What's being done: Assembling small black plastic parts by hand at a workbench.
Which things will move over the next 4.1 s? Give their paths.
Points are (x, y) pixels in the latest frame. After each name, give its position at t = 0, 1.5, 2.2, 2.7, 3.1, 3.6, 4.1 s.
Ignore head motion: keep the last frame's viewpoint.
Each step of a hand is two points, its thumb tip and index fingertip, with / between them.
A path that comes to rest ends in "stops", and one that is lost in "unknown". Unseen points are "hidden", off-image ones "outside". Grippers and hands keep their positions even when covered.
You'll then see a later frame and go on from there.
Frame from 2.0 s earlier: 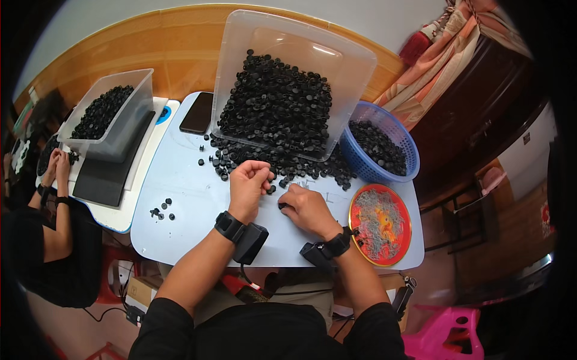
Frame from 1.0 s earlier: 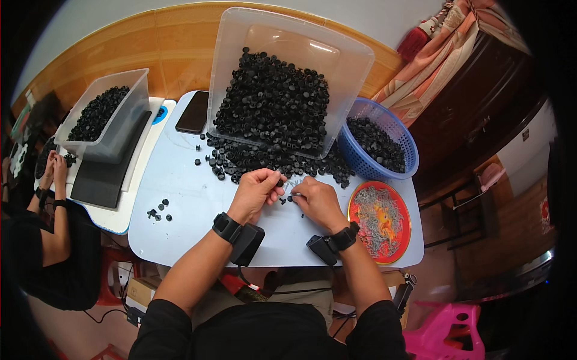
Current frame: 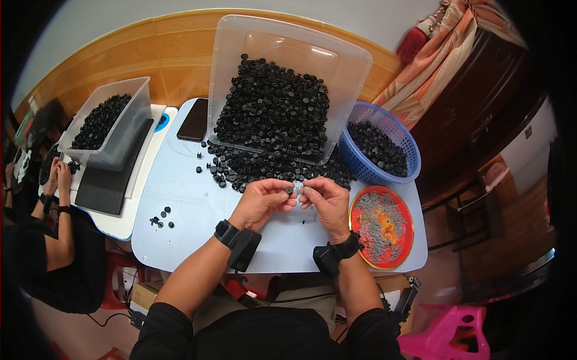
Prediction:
black plastic wheel: (289, 191) (297, 192) (314, 185) (309, 186) (303, 189) (311, 194) (310, 195)
left hand: (287, 194)/(291, 187) (295, 200)/(300, 186) (279, 194)/(276, 182) (288, 195)/(288, 191) (294, 195)/(296, 186) stops
right hand: (304, 191)/(303, 185) (302, 193)/(295, 194) (317, 185)/(316, 185) (311, 189)/(310, 184) (304, 194)/(304, 187) (311, 200)/(311, 194) (314, 199)/(313, 197)

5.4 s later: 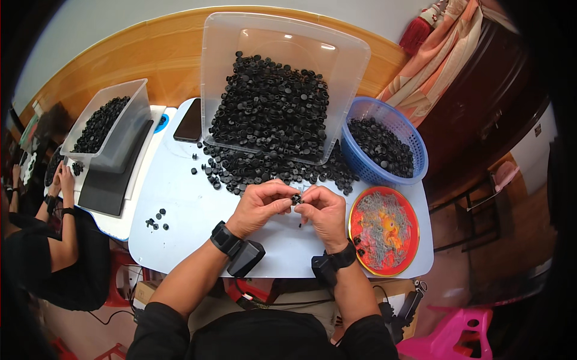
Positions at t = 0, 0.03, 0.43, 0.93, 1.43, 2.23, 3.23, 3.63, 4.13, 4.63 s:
black plastic wheel: (298, 200) (298, 200) (298, 200) (298, 201) (298, 200) (298, 196) (309, 193) (325, 189) (339, 182) hidden
black plastic wheel: (295, 199) (295, 199) (295, 199) (295, 200) (295, 200) (295, 196) (307, 193) (323, 189) (337, 182) hidden
left hand: (290, 203)/(298, 194) (290, 203)/(298, 194) (290, 202)/(300, 194) (290, 203)/(300, 194) (290, 203)/(300, 194) (293, 202)/(300, 192) (293, 196)/(300, 200) (286, 190)/(293, 193) (281, 184)/(288, 187) (272, 177)/(279, 179)
right hand: (295, 206)/(302, 204) (295, 207)/(302, 204) (294, 208)/(301, 205) (293, 207)/(300, 207) (294, 205)/(306, 198) (293, 200)/(305, 199) (321, 184)/(298, 191) (340, 177)/(313, 190) (349, 174)/(337, 180) (403, 142)/(406, 138)

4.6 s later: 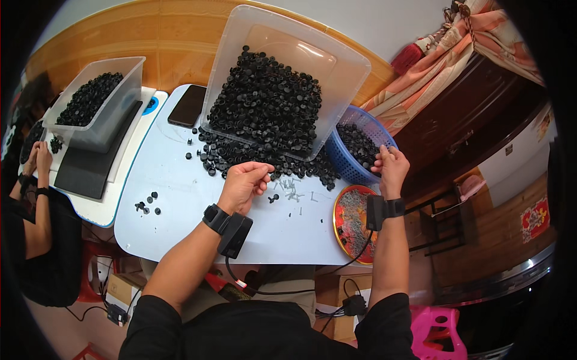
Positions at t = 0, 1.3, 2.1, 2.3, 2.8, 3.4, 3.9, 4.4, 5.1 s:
black plastic wheel: hidden hidden (268, 177) (270, 179) (278, 169) (273, 166) (282, 177) (281, 181) (295, 175)
left hand: (265, 168)/(272, 170) (272, 174)/(276, 173) (251, 159)/(256, 157) (256, 162)/(261, 160) (273, 173)/(275, 165) (274, 172)/(278, 162) (282, 183)/(286, 173) (280, 188)/(285, 179) (256, 161)/(258, 149)
right hand: (382, 147)/(385, 145) (281, 178)/(280, 173) (273, 182)/(273, 175) (273, 182)/(274, 176) (282, 174)/(278, 179) (280, 185)/(277, 182) (289, 177)/(289, 174) (287, 175)/(290, 177) (300, 174)/(297, 172)

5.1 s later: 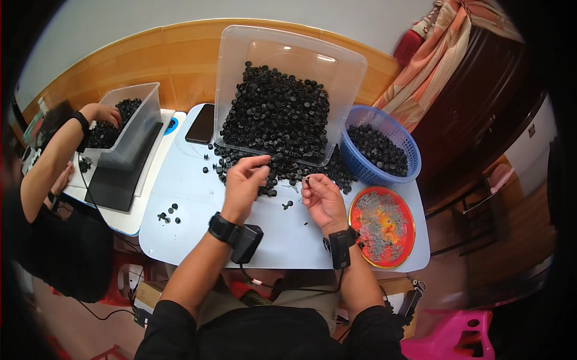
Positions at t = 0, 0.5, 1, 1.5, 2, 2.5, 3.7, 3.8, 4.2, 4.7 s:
black plastic wheel: hidden hidden hidden (293, 177) (294, 189) stops
left hand: (268, 170)/(269, 159) (268, 195)/(269, 186) (288, 184)/(289, 177) (289, 181)/(287, 174) (290, 189)/(296, 182) (292, 189)/(297, 179) (292, 191)/(297, 178) (293, 191)/(297, 179) (293, 193)/(300, 181) (293, 194)/(301, 182)
right hand: (312, 180)/(310, 178) (315, 179)/(313, 175) (319, 178)/(319, 175) (319, 177)/(317, 174) (308, 183)/(305, 179) (308, 187)/(307, 180) (301, 194)/(304, 185) (301, 194)/(304, 185) (300, 195)/(305, 187) (300, 197)/(304, 191)

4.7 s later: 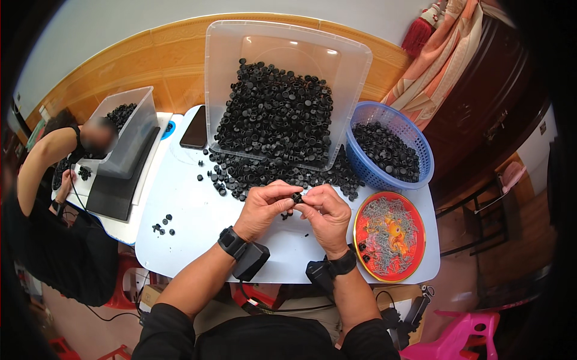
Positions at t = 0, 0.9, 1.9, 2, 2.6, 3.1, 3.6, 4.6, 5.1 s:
black plastic wheel: hidden hidden hidden hidden hidden hidden (321, 185) (303, 186) (293, 186)
left hand: (292, 203)/(301, 190) (293, 203)/(303, 193) (292, 205)/(301, 196) (292, 205)/(300, 196) (291, 195)/(302, 191) (275, 178)/(283, 175) (272, 175)/(278, 173) (292, 188)/(296, 183) (285, 185)/(288, 182)
right hand: (299, 207)/(303, 201) (299, 205)/(305, 198) (295, 205)/(301, 200) (294, 205)/(301, 199) (299, 206)/(300, 193) (362, 171)/(365, 163) (326, 192)/(325, 183) (297, 186)/(298, 185) (301, 192)/(299, 187)

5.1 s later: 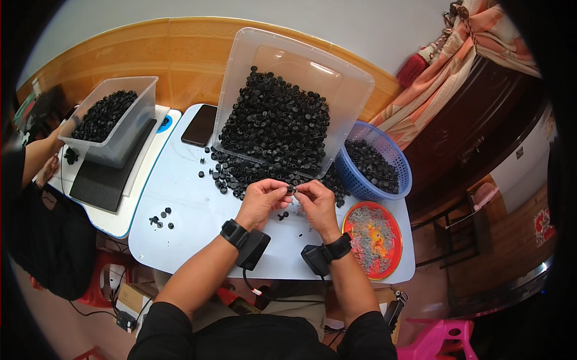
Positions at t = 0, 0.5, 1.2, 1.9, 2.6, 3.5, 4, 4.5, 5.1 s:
left hand: (285, 189)/(287, 186) (278, 185)/(279, 181) (278, 201)/(280, 192) (286, 198)/(286, 191) (287, 195)/(285, 196) (288, 196)/(285, 205) (285, 203)/(284, 194) (288, 203)/(286, 193) (287, 204)/(289, 195)

